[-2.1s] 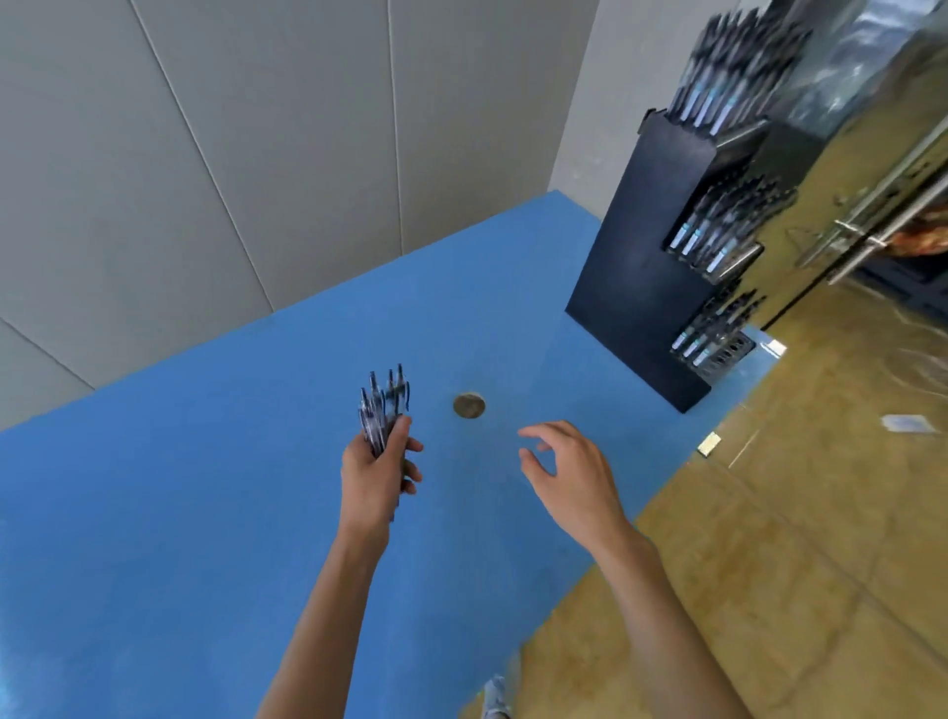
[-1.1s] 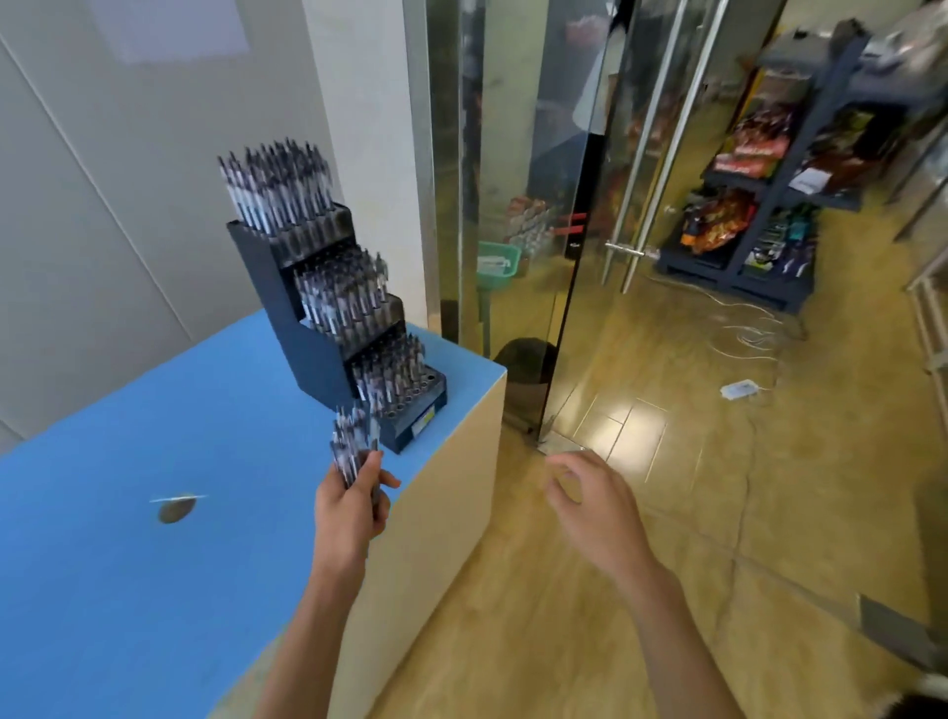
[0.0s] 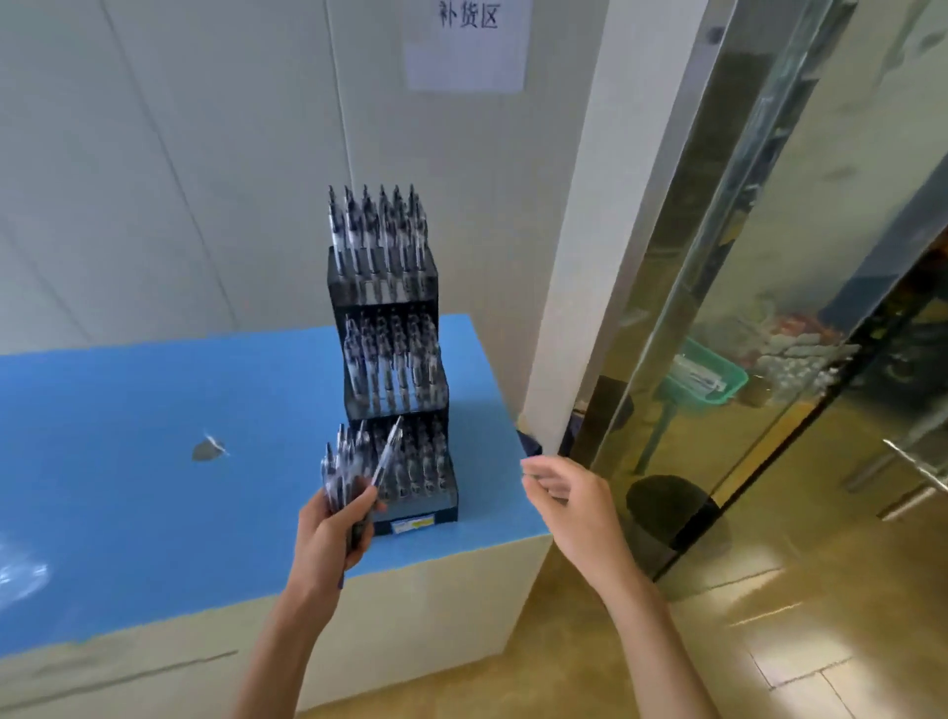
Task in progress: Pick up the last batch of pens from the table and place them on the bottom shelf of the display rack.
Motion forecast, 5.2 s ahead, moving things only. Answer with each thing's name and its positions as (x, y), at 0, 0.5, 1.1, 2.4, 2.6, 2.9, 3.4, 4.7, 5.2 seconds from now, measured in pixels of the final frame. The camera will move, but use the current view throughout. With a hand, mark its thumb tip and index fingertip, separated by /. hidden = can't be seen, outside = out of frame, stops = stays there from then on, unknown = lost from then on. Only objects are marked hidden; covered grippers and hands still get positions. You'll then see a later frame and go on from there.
bunch of black pens: (353, 477) (364, 496) (282, 534) (266, 520) (281, 510) (307, 491) (284, 495) (299, 492) (343, 480)
black gel pen: (387, 452) (407, 460) (395, 452) (374, 485) (372, 484) hidden hidden hidden hidden
black gel pen: hidden hidden hidden (297, 483) (314, 473) (353, 457) (392, 450) (386, 482) hidden
black gel pen: hidden hidden hidden hidden hidden hidden hidden (317, 472) (380, 453)
left hand: (374, 491)/(373, 511) (394, 497)/(402, 516) (305, 529)/(311, 544) (293, 511)/(307, 517) (310, 501)/(324, 503) (345, 479)/(344, 485) (299, 493)/(313, 508) (309, 499)/(330, 499) (358, 482)/(374, 490)
right hand: (525, 476)/(518, 461) (425, 454)/(417, 455) (405, 425)/(404, 424) (371, 475)/(375, 486) (369, 465)/(369, 468) (367, 442)/(359, 450) (407, 422)/(401, 423) (386, 465)/(383, 463) (393, 437)/(390, 440)

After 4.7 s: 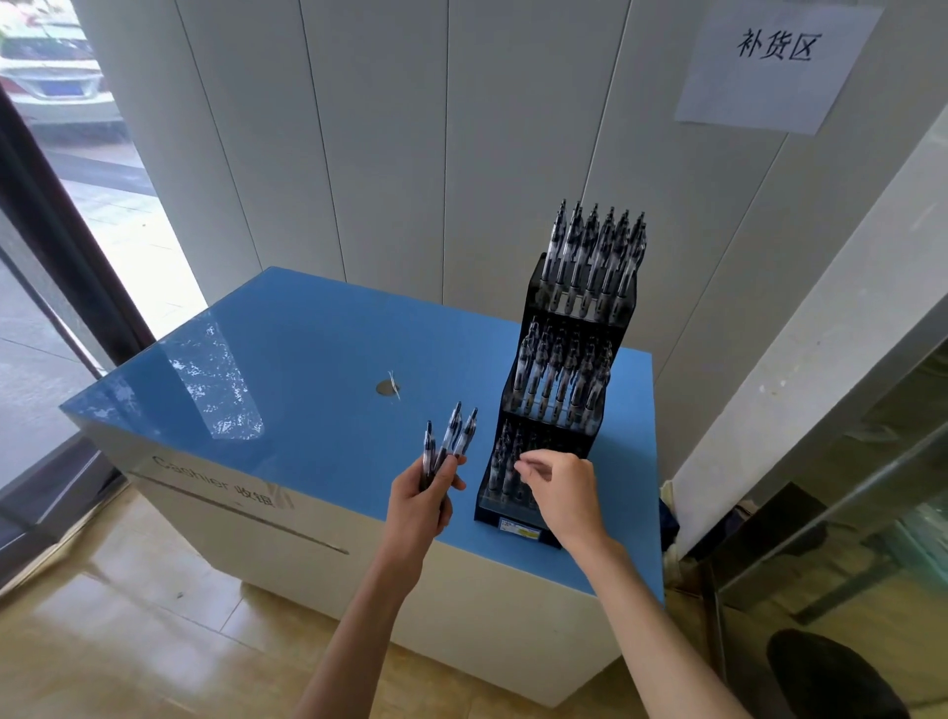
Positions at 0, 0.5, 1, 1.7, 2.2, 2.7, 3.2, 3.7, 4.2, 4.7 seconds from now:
bunch of black pens: (443, 449) (479, 457) (444, 454) (445, 462) (489, 463) (473, 465) (456, 458) (465, 457) hidden hidden
black gel pen: (462, 440) (519, 449) (536, 468) (527, 491) hidden hidden hidden hidden hidden hidden
black gel pen: hidden hidden (455, 441) (462, 448) (513, 445) (539, 452) (550, 470) (540, 490) hidden hidden
black gel pen: hidden hidden (435, 464) (432, 469) (478, 463) (473, 465) (456, 458) (465, 457) (516, 452) (550, 468)
left hand: (448, 459)/(463, 468) (491, 465)/(501, 479) (445, 463)/(464, 460) (447, 472)/(466, 474) (497, 467)/(510, 475) (488, 469)/(487, 486) (462, 459)/(464, 474) (470, 459)/(473, 472) (517, 454)/(515, 468) (527, 460)/(509, 432)
right hand: (519, 463)/(516, 460) (536, 440)/(532, 442) (549, 453)/(548, 446) (528, 476)/(528, 481) (534, 451)/(531, 444) (569, 436)/(567, 433) (561, 453)/(562, 444) (542, 479)/(543, 486) (548, 445)/(541, 443) (575, 445)/(573, 444)

